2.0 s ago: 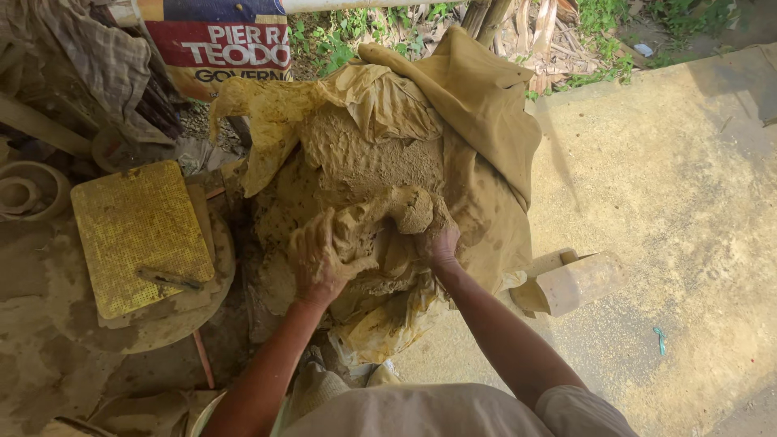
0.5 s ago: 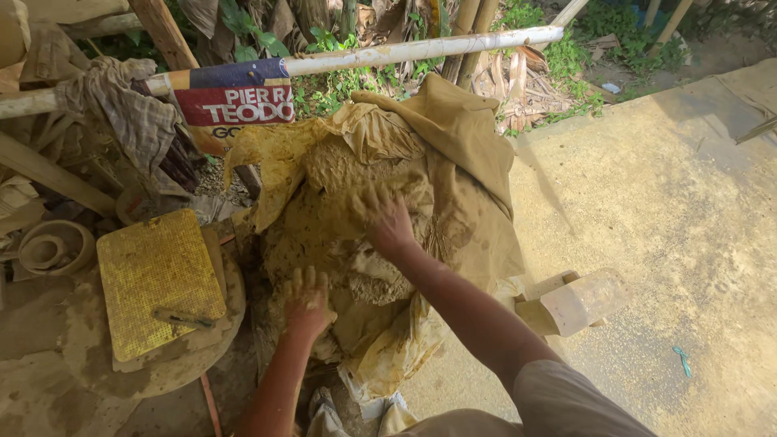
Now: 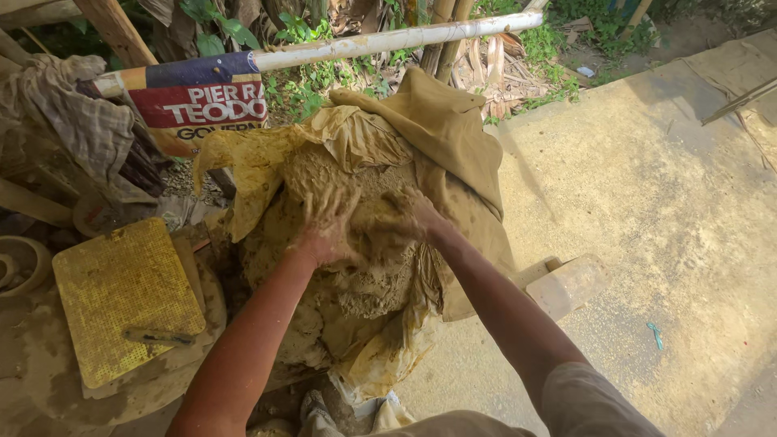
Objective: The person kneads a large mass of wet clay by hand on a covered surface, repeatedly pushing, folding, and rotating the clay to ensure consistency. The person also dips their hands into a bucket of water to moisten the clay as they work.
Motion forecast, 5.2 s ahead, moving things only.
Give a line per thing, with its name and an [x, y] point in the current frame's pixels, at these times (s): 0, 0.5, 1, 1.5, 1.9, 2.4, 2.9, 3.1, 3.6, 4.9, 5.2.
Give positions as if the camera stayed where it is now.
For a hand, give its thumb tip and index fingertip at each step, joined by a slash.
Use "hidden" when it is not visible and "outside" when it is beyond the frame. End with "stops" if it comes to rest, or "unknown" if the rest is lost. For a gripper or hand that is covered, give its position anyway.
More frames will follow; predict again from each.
lump of wet brown clay: [371, 231] [383, 223] [377, 210] [381, 264] [379, 220] [384, 241] [386, 253] [379, 246] [383, 233] [360, 235] [365, 233]
left hand: [368, 262]/[355, 185] [353, 231]/[359, 200] [358, 203]/[350, 182] [365, 278]/[379, 239] [360, 234]/[358, 196] [366, 253]/[368, 221] [371, 265]/[388, 232] [361, 247]/[365, 222] [368, 228]/[371, 191] [318, 342]/[325, 322] [306, 265]/[298, 252]
right hand: [371, 234]/[381, 191] [384, 228]/[401, 185] [401, 209]/[405, 179] [374, 305]/[402, 235] [401, 219]/[408, 185] [400, 272]/[414, 229] [379, 292]/[408, 225] [390, 255]/[405, 210] [407, 221]/[414, 199] [399, 230]/[413, 201] [402, 230]/[416, 201]

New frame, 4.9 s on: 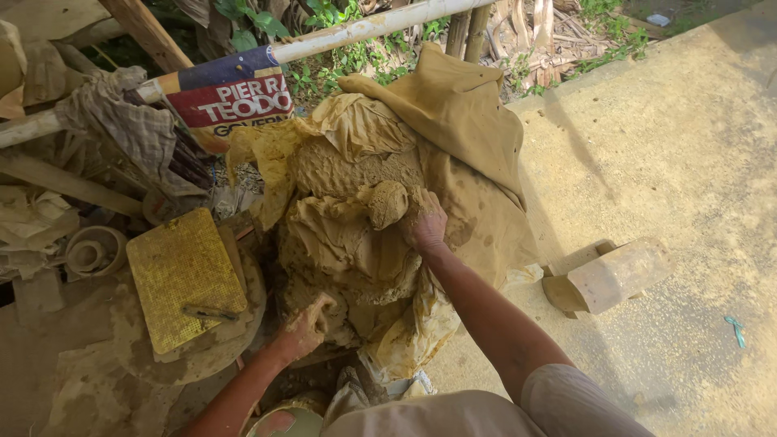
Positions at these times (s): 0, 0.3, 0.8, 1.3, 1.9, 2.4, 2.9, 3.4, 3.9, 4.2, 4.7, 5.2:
lump of wet brown clay: [362, 226] [363, 224] [379, 222] [382, 260] [394, 221] [387, 263] [392, 241] [390, 227] [383, 226] [379, 220] [374, 231] [375, 231]
left hand: [320, 329]/[327, 310] [302, 258]/[297, 245] [374, 169]/[376, 139] [368, 271]/[383, 236] [379, 209]/[383, 189] [387, 278]/[409, 218] [390, 234]/[394, 212] [396, 224]/[390, 177] [387, 260]/[399, 243] [403, 248]/[406, 229] [338, 269]/[350, 266] [335, 275]/[343, 247]
right hand: [400, 219]/[413, 189] [400, 219]/[413, 189] [405, 229]/[412, 206] [376, 300]/[402, 237] [422, 227]/[434, 208] [397, 309]/[423, 253] [410, 257]/[428, 229] [414, 233]/[428, 223] [424, 235]/[433, 226] [424, 235]/[433, 227] [420, 238]/[426, 223] [421, 239]/[424, 227]

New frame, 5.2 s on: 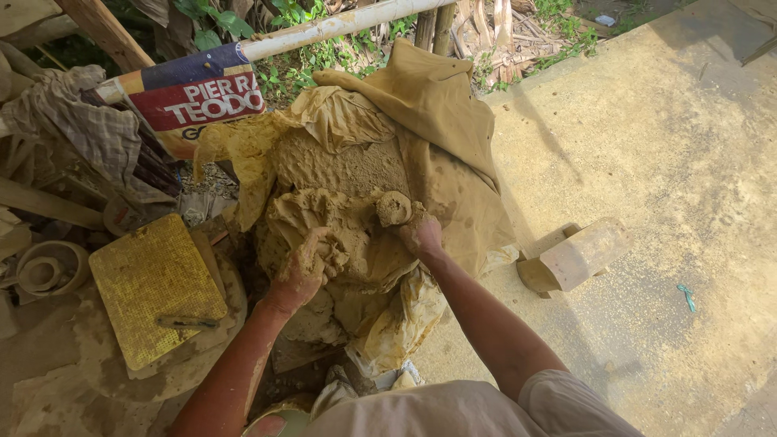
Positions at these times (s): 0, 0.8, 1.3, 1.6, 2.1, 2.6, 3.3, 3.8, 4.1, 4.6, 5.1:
lump of wet brown clay: [356, 225] [349, 230] [357, 230] [352, 233] [354, 245] [364, 227] [346, 255] [345, 242] [361, 229] [356, 196] [350, 223]
left hand: [319, 267]/[326, 239] [295, 316]/[289, 306] [237, 97]/[226, 77] [305, 179]/[274, 153] [345, 263]/[338, 225] [320, 211]/[304, 186] [326, 315]/[292, 288] [334, 273]/[304, 207] [346, 265]/[343, 205] [341, 208]/[331, 174] [336, 245]/[323, 211]
right hand: [401, 229]/[404, 218] [391, 229]/[404, 215] [405, 231]/[410, 217] [398, 231]/[408, 219] [400, 238]/[406, 224] [402, 228]/[412, 213] [394, 229]/[387, 203] [340, 208]/[347, 166] [362, 269]/[377, 200] [372, 194]/[378, 161] [371, 255]/[376, 210]

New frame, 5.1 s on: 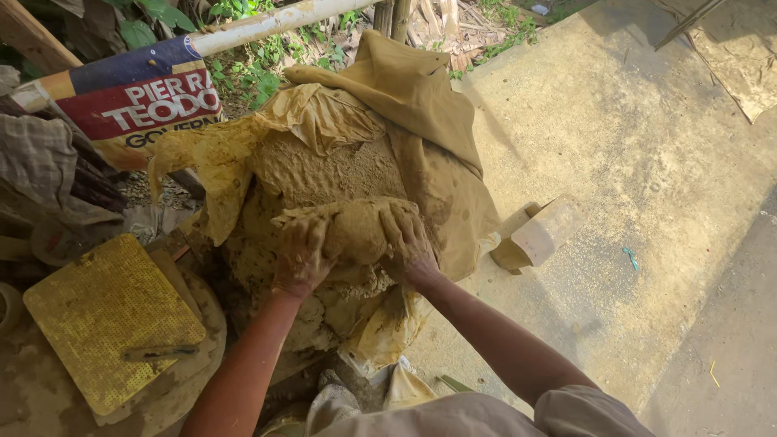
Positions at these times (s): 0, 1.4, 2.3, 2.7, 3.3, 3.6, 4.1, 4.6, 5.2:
lump of wet brown clay: [354, 231] [359, 202] [348, 203] [340, 205] [356, 233] [372, 243] [356, 223] [362, 236] [362, 245]
left hand: [339, 255]/[324, 221] [345, 204]/[336, 170] [373, 212]/[361, 212] [316, 234]/[319, 239] [344, 195]/[336, 164] [360, 288]/[355, 218] [334, 207]/[341, 186] [345, 251]/[351, 219] [350, 243]/[371, 220]
right hand: [378, 261]/[383, 215] [383, 189]/[387, 162] [378, 190]/[387, 179] [379, 185]/[389, 180] [382, 260]/[388, 218] [388, 281]/[404, 215] [376, 229]/[381, 193] [383, 262]/[395, 221] [361, 283]/[388, 220]

